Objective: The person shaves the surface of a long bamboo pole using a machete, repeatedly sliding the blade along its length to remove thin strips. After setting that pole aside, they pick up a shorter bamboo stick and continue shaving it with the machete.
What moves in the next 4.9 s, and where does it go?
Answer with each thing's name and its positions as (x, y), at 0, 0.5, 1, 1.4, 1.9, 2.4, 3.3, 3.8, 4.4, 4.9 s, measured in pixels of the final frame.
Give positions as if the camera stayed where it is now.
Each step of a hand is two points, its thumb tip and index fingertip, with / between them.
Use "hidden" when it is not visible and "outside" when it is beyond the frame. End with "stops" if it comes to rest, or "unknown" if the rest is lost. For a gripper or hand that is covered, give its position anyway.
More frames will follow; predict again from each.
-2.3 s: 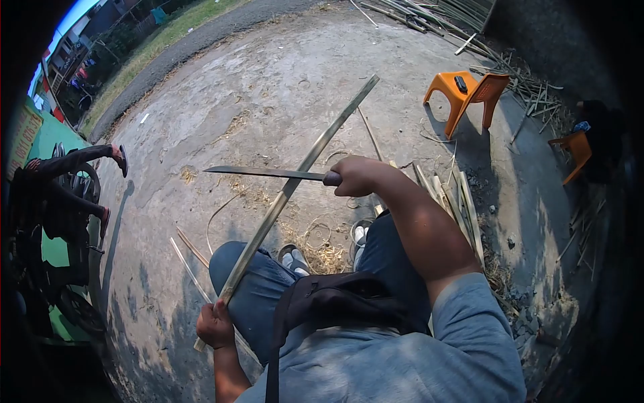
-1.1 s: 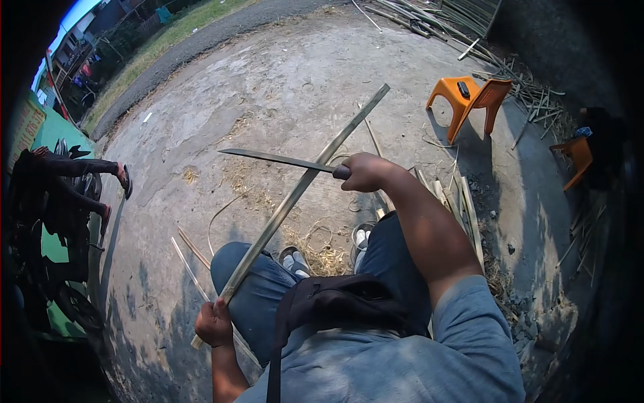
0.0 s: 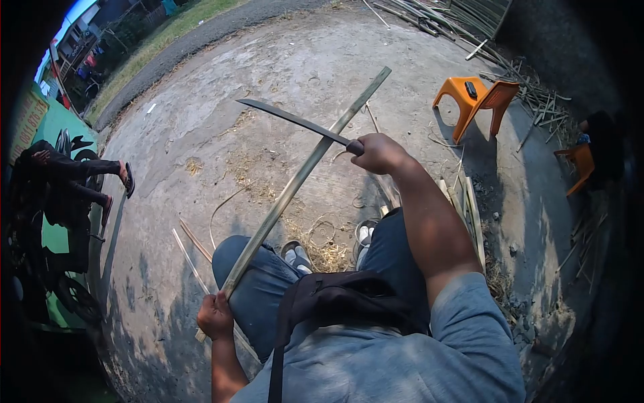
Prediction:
machete: (304, 123) (274, 166) (275, 158) (296, 111) (284, 128) (260, 187) (305, 104) (265, 172) (354, 77) (422, 88)
pale bamboo strip: (288, 194) (288, 189) (285, 180) (280, 178) (274, 174) (276, 174) (278, 178) (275, 170) (181, 211) (219, 301)
left hand: (221, 291)/(217, 301) (222, 292)/(218, 302) (222, 290)/(221, 301) (220, 291)/(220, 302) (221, 291)/(222, 303) (221, 291)/(222, 303) (220, 292)/(221, 303) (221, 292)/(223, 303) (194, 331)/(204, 339) (255, 370)/(254, 376)
right hand: (357, 160)/(355, 153) (340, 187)/(338, 175) (345, 179)/(345, 168) (348, 160)/(352, 153) (342, 167)/(344, 157) (330, 193)/(330, 183) (348, 156)/(351, 149) (335, 184)/(336, 173) (371, 133)/(380, 133) (421, 149)/(427, 148)

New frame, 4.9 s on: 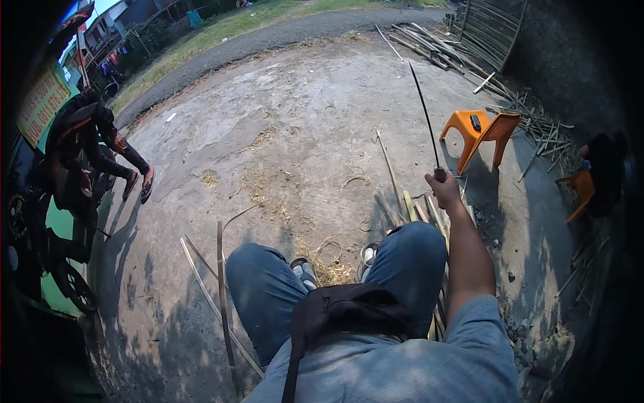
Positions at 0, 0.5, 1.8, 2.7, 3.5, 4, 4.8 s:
machete: (429, 121) hidden hidden (467, 213) (383, 232) (402, 199) (482, 242)
green bamboo strip: hidden hidden hidden (437, 189) (352, 243) (327, 252) (308, 185)
left hand: (252, 377)/(250, 384) (235, 338)/(235, 342) (254, 350)/(251, 351) (223, 264)/(217, 258) (251, 220)/(248, 190) (221, 246)/(213, 234) (200, 296)/(199, 288)
right hand: (425, 176)/(430, 176) (433, 304)/(441, 305) (430, 309)/(436, 308) (474, 257)/(480, 250) (468, 256)/(475, 241) (479, 227)/(484, 210) (466, 274)/(473, 277)

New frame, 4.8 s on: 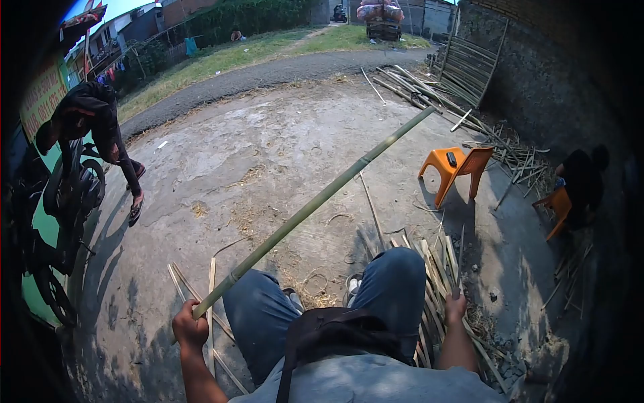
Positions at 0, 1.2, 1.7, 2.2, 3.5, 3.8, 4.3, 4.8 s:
machete: (460, 264) (361, 176) (266, 261) (263, 262) (261, 257) (267, 237) (264, 230) (266, 221)
green bamboo strip: (302, 215) (294, 217) (281, 227) (283, 225) (285, 226) (283, 230) (281, 228) (280, 221)
left hand: (199, 312)/(197, 305) (230, 330)/(234, 351) (235, 345)/(241, 364) stops
right hand: (447, 295)/(454, 296) (393, 235)/(402, 230) (322, 254)/(327, 247) (315, 249)/(321, 246) (316, 241)/(317, 238) (323, 234)/(325, 231) (322, 232)/(323, 231) (322, 226)/(324, 225)

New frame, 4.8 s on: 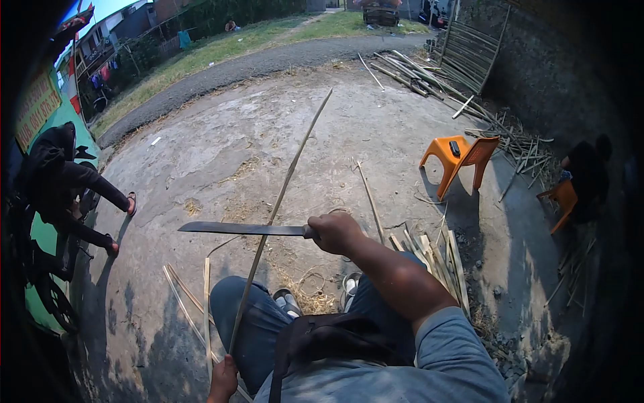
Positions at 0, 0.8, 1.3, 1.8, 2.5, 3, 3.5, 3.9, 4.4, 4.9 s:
machete: (250, 229) (255, 255) (255, 263) (257, 245) (262, 251) (273, 202) (306, 157) (287, 178) (265, 236) (280, 197)
green bamboo strip: (268, 225) (276, 224) (277, 224) (277, 223) (279, 223) (277, 215) (281, 219) (280, 230) (287, 224) (289, 219)
right hand: (311, 232)/(315, 230) (315, 232)/(319, 229) (313, 237)/(317, 234) (320, 230)/(323, 228) (325, 228)/(328, 226) (339, 213)/(338, 210) (352, 191)/(354, 193) (343, 201)/(343, 200) (328, 220)/(332, 218) (344, 208)/(341, 206)

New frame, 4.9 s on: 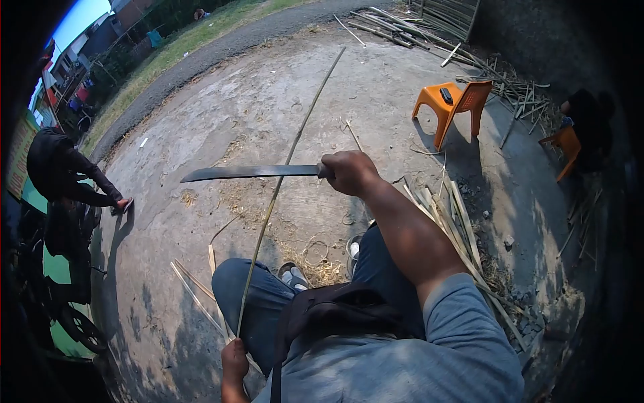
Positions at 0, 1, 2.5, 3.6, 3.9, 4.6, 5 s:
machete: (258, 171) (277, 131) (297, 109) (251, 214) (295, 115) (280, 135) (256, 198)
right hand: (328, 171)/(325, 169) (335, 152)/(335, 152) (347, 144)/(349, 147) (310, 185)/(317, 182) (340, 147)/(345, 151) (336, 159)/(333, 158) (319, 178)/(322, 176)

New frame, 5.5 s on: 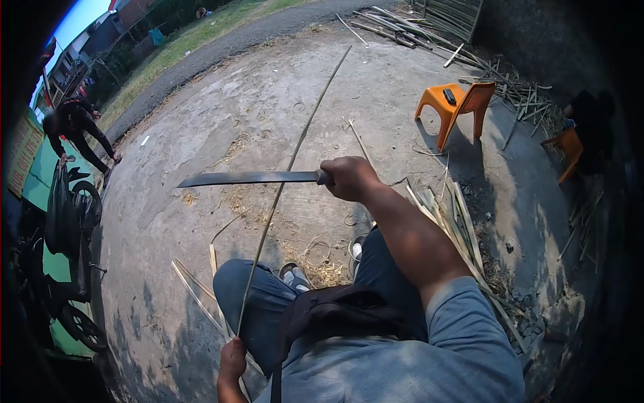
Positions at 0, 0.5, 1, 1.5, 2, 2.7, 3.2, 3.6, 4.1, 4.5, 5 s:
machete: (257, 177) (265, 166) (259, 160) (255, 238) (251, 181) (252, 187) (270, 144) (251, 221) (240, 218) (278, 137) (240, 220)
right hand: (325, 177)/(325, 175) (331, 177)/(329, 174) (321, 170)/(322, 171) (315, 210)/(314, 208) (320, 183)/(320, 181) (321, 187)/(321, 185) (326, 171)/(329, 169) (314, 199)/(315, 197) (307, 204)/(309, 202) (325, 172)/(328, 162) (293, 209)/(308, 191)

